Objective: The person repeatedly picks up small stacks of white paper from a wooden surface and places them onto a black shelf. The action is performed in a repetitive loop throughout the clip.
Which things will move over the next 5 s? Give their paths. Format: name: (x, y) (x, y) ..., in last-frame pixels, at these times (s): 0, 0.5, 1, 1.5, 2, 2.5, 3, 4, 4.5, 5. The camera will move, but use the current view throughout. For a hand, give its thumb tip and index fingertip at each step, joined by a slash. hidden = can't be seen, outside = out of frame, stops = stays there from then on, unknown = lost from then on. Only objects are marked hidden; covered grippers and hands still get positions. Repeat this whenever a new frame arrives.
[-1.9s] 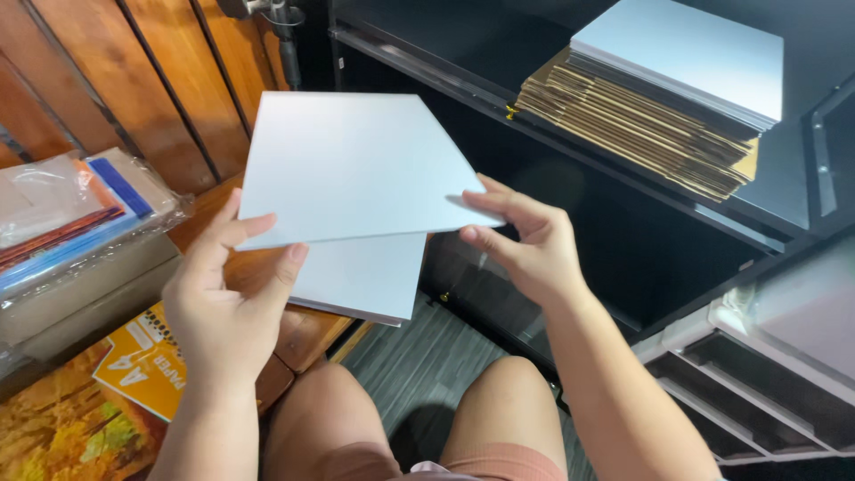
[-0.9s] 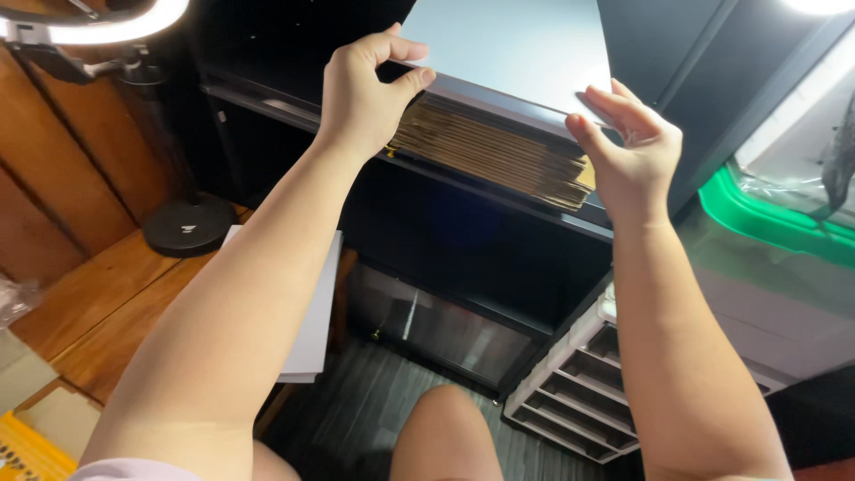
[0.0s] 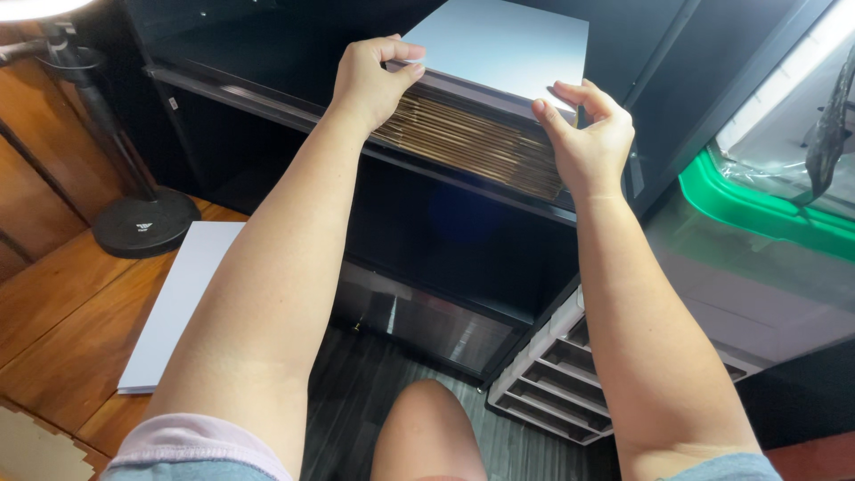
small stack of white paper: (497, 51) (494, 59) (495, 57) (496, 56) (495, 57) (498, 58) (498, 58) (499, 76) (499, 76) hidden
left hand: (420, 70)/(423, 51) (422, 73)/(426, 55) (420, 75)/(425, 59) (420, 74)/(425, 59) (419, 74)/(425, 60) (418, 66)/(423, 67) (411, 66)/(423, 62) (182, 360)/(179, 352) (122, 394)/(119, 391) (160, 382)/(124, 369)
right hand: (536, 100)/(552, 90) (536, 102)/(547, 98) (541, 107)/(547, 103) (540, 106)/(551, 104) (543, 108)/(557, 106) (548, 113)/(562, 109) (555, 111)/(562, 109) (364, 284)/(356, 293) (344, 319)/(339, 321) (329, 328)/(335, 331)

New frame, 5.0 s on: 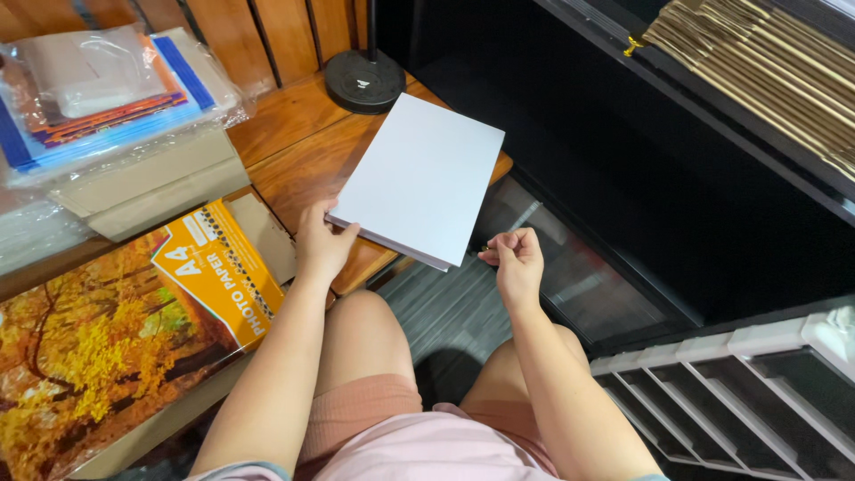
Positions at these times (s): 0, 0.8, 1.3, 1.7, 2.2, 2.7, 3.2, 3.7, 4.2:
left hand: (358, 226)/(335, 203) (370, 235)/(332, 198) (368, 236)/(332, 203) (354, 240)/(336, 226) (398, 259)/(367, 211) stops
right hand: (502, 238)/(510, 243) (431, 265)/(463, 225) (434, 261)/(462, 224) (439, 267)/(470, 223) (449, 271)/(473, 219) (451, 263)/(472, 221) stops

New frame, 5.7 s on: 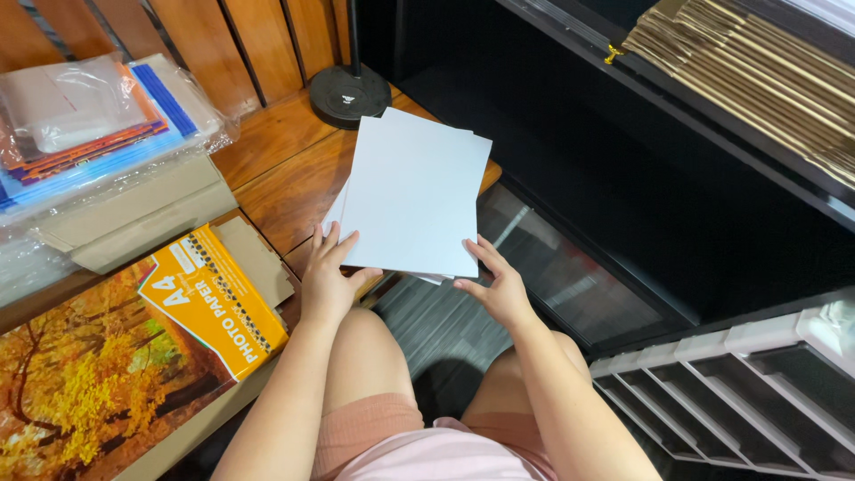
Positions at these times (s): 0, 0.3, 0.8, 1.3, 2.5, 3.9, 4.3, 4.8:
small stack of white paper: (412, 192) (414, 187) (417, 147) outside outside outside stops
left hand: (383, 271)/(355, 234) (382, 263)/(358, 229) (361, 209)/(335, 177) (448, 69)/(423, 32) outside outside outside outside
right hand: (452, 282)/(468, 240) (462, 273)/(476, 239) (497, 216)/(510, 185) (726, 108)/(740, 64) outside outside outside outside

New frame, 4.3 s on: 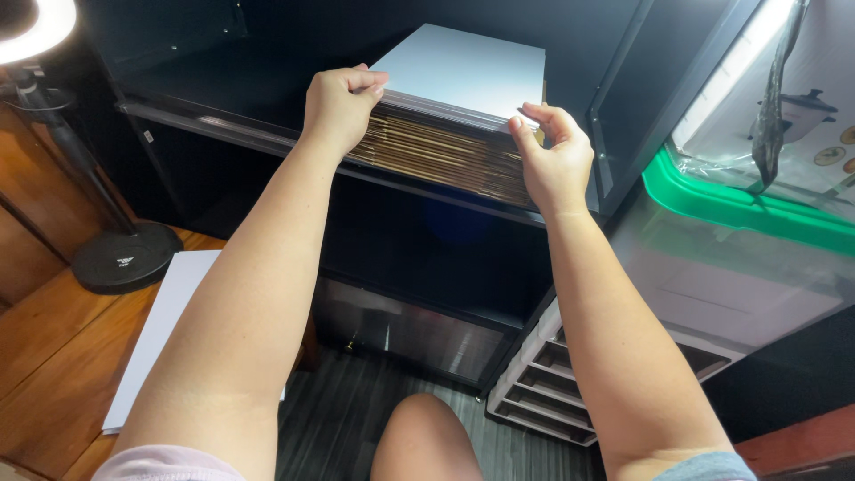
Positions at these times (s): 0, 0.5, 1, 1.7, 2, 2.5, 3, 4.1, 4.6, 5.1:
small stack of white paper: (461, 69) (458, 71) (445, 98) stops
small stack of white paper: (160, 323) (160, 323) (160, 323) (160, 323) (147, 352) (140, 350) (137, 351) (134, 354) (148, 348) (140, 350)
left hand: (377, 92)/(387, 75) (362, 93)/(364, 63) (261, 311)/(260, 300) (182, 421)/(110, 403) (180, 422)/(101, 407) (172, 420)/(106, 409) (160, 417)/(107, 408) (165, 425)/(117, 419) (156, 429)/(137, 425) (172, 426)/(136, 410)
right hand: (514, 119)/(521, 113) (521, 122)/(536, 109) (355, 276)/(355, 267) (253, 415)/(272, 351) (246, 414)/(270, 352) (246, 411)/(270, 350) (247, 409)/(269, 348) (252, 410)/(276, 346) (267, 403)/(290, 340) (285, 404)/(295, 340)

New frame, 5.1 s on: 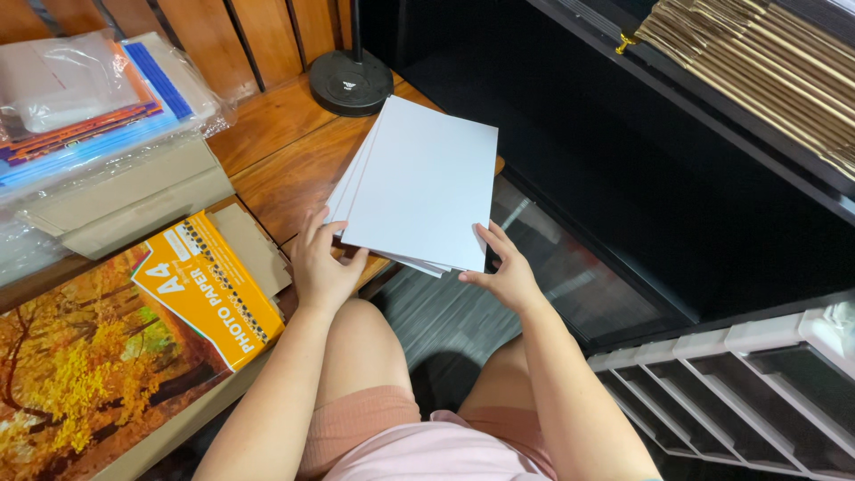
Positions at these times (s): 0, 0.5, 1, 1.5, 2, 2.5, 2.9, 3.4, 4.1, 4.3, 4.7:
small stack of white paper: (422, 180) (424, 181) (426, 181) (427, 182) (428, 180) (435, 170) (527, 17) outside outside outside outside
left hand: (364, 250)/(345, 225) (374, 255)/(360, 221) (373, 252)/(360, 220) (372, 251)/(359, 220) (375, 248)/(362, 219) (366, 217)/(351, 194) (379, 129)/(360, 97) outside outside outside outside
right hand: (456, 278)/(478, 225) (457, 277)/(479, 227) (460, 275)/(478, 230) (459, 275)/(478, 232) (461, 269)/(482, 231) (500, 231)/(516, 203) (666, 180)/(686, 132) outside outside outside outside

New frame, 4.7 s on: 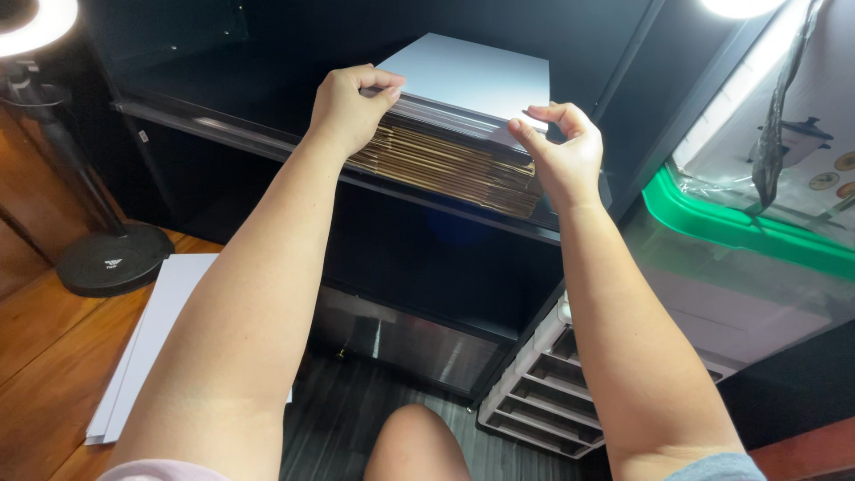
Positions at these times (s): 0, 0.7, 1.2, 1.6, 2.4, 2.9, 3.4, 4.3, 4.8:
small stack of white paper: (468, 77) (469, 80) (468, 79) (466, 80) (470, 99) stops
left hand: (397, 92)/(404, 83) (397, 95)/(404, 88) (396, 96)/(403, 85) (396, 96)/(403, 87) (249, 360)/(244, 344) (171, 439)/(129, 416) (166, 434)/(131, 413) (155, 432)/(129, 412) (154, 432)/(130, 413)
right hand: (511, 121)/(530, 119) (512, 127)/(526, 125) (511, 126)/(525, 124) (513, 128)/(525, 125) (342, 315)/(346, 304) (256, 423)/(270, 369) (254, 421)/(269, 368) (261, 420)/(271, 366) (268, 406)/(271, 367)

